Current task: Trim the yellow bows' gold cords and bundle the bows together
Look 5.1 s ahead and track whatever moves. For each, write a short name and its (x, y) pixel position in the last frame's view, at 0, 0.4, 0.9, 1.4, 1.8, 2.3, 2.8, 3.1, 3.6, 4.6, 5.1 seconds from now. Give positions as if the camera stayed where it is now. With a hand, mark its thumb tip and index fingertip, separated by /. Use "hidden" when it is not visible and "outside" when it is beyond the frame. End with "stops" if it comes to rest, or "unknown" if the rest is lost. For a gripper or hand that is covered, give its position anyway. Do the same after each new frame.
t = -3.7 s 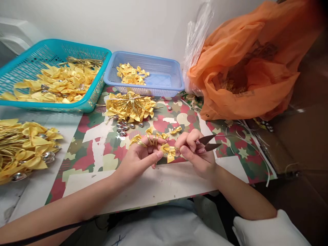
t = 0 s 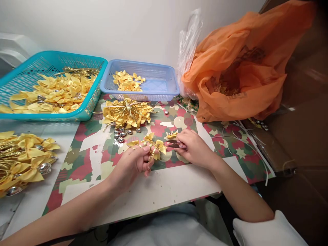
pink-handled thread snips: (176, 144) (200, 125) (202, 127) (202, 129) (196, 133) (193, 136) (180, 149) (177, 151) (179, 147) (214, 133) (190, 153)
small bunch of yellow bows with gold cords: (148, 146) (142, 145) (145, 145) (149, 145) (150, 146) (155, 149) (151, 149) (152, 150) (153, 150) (149, 148) (147, 150)
single yellow bow with gold cord: (172, 135) (177, 152) (174, 141) (174, 144) (168, 147) (168, 158) (162, 158) (164, 160) (164, 160) (184, 148) (162, 165)
left hand: (157, 151)/(156, 155) (155, 147)/(145, 161) (157, 151)/(149, 160) (161, 153)/(158, 156) (168, 154)/(165, 156) (169, 158)/(163, 168) (163, 156)/(167, 154) (164, 159)/(171, 153) (165, 159)/(171, 155) (162, 152)/(160, 160) (164, 156)/(153, 162)
right hand: (179, 148)/(184, 149) (183, 137)/(194, 137) (180, 139)/(191, 138) (178, 138)/(190, 139) (176, 142)/(185, 143) (177, 141)/(184, 144) (177, 151)/(189, 157) (172, 156)/(185, 159) (175, 150)/(188, 155) (182, 145)/(204, 145) (164, 160)/(185, 157)

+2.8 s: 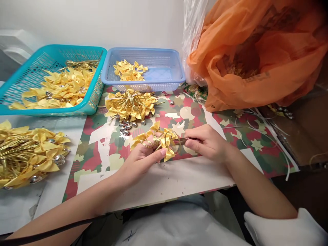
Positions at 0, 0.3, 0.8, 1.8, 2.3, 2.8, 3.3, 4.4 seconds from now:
pink-handled thread snips: (186, 141) (182, 143) (184, 138) hidden (204, 148) (193, 160) (214, 132) (214, 133)
small bunch of yellow bows with gold cords: (155, 141) (156, 142) (157, 143) (153, 140) (151, 142) (149, 140) (152, 144) (148, 144)
single yellow bow with gold cord: (168, 150) (170, 152) (170, 152) (191, 139) (168, 159) hidden hidden hidden
left hand: (168, 148)/(172, 146) (170, 151)/(177, 145) (171, 152)/(177, 148) (167, 145)/(166, 152) (169, 148)/(158, 154) (171, 147)/(163, 150) (172, 152)/(156, 160) (158, 144)/(156, 144)
right hand: (183, 143)/(197, 149) (178, 149)/(192, 151) (181, 142)/(196, 147) (189, 136)/(214, 136) (170, 152)/(193, 149) (172, 153)/(179, 154) (199, 132)/(201, 129) (230, 69)/(233, 64)

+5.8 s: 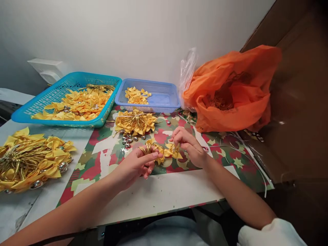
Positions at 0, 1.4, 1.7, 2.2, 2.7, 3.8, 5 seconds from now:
small bunch of yellow bows with gold cords: (154, 152) (154, 155) (153, 155) (154, 153) (156, 153) (165, 169) (165, 170)
single yellow bow with gold cord: (174, 152) (172, 160) (173, 160) (183, 157) (176, 160) hidden hidden
left hand: (163, 154)/(158, 153) (166, 161)/(156, 160) (164, 160)/(155, 161) (162, 157)/(151, 159) (163, 159)/(153, 160) (166, 174)/(171, 178) (162, 168)/(153, 181)
right hand: (180, 144)/(178, 149) (175, 149)/(173, 151) (176, 149)/(174, 151) (187, 142)/(182, 140) (172, 156)/(170, 149) (158, 167)/(146, 154) (157, 163)/(154, 163)

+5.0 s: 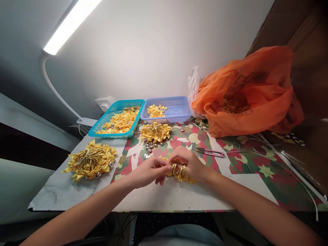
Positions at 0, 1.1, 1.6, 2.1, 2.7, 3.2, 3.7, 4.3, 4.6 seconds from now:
small bunch of yellow bows with gold cords: (179, 170) (183, 165) (185, 154) (167, 143) (166, 143) (165, 142) stops
large bundle of yellow bows on a white tie: (155, 132) (158, 132) (159, 135) (156, 140) (154, 141) stops
left hand: (175, 167)/(169, 179) (155, 125)/(154, 129) (155, 125)/(151, 130) (159, 132)/(157, 137) (158, 135)/(158, 137) (154, 133)/(152, 135) stops
right hand: (172, 164)/(170, 164) (178, 157)/(173, 159) (182, 145)/(181, 147) (160, 136)/(160, 136) (160, 136)/(161, 137) (161, 134)/(162, 137) (160, 134)/(158, 136) stops

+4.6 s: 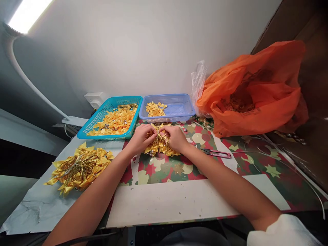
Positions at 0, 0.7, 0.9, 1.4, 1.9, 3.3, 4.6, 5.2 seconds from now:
small bunch of yellow bows with gold cords: (165, 143) (165, 144) (165, 144) (164, 144) (166, 143) (173, 140) (200, 126) (192, 135)
left hand: (157, 133)/(155, 137) (156, 134)/(155, 137) (157, 135)/(156, 136) (157, 133)/(156, 136) (156, 132)/(155, 135) (158, 129)/(152, 127) (173, 119)/(170, 123) (171, 122)/(168, 125)
right hand: (162, 133)/(159, 134) (160, 134)/(157, 134) (161, 135)/(159, 136) (161, 134)/(160, 137) (162, 131)/(160, 134) (161, 126)/(163, 127) (183, 121)/(188, 118) (198, 129)/(192, 131)

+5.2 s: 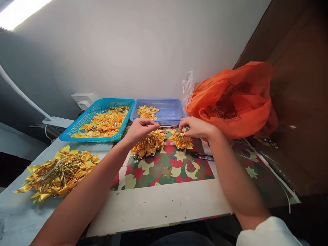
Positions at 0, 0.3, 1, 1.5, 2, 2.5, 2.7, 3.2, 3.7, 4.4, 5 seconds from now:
small bunch of yellow bows with gold cords: (181, 139) (183, 136) (182, 137) (176, 137) (172, 139) stops
left hand: (161, 126)/(158, 129) (160, 127)/(158, 130) (159, 125)/(158, 128) (160, 127)/(159, 130) (163, 133)/(159, 136) stops
right hand: (187, 133)/(181, 135) (188, 129)/(181, 131) (187, 130)/(179, 132) (182, 130)/(175, 132) (177, 132)/(170, 133) (177, 133)/(169, 133) (178, 133)/(172, 131) (181, 136)/(177, 137) (178, 136)/(174, 137) stops

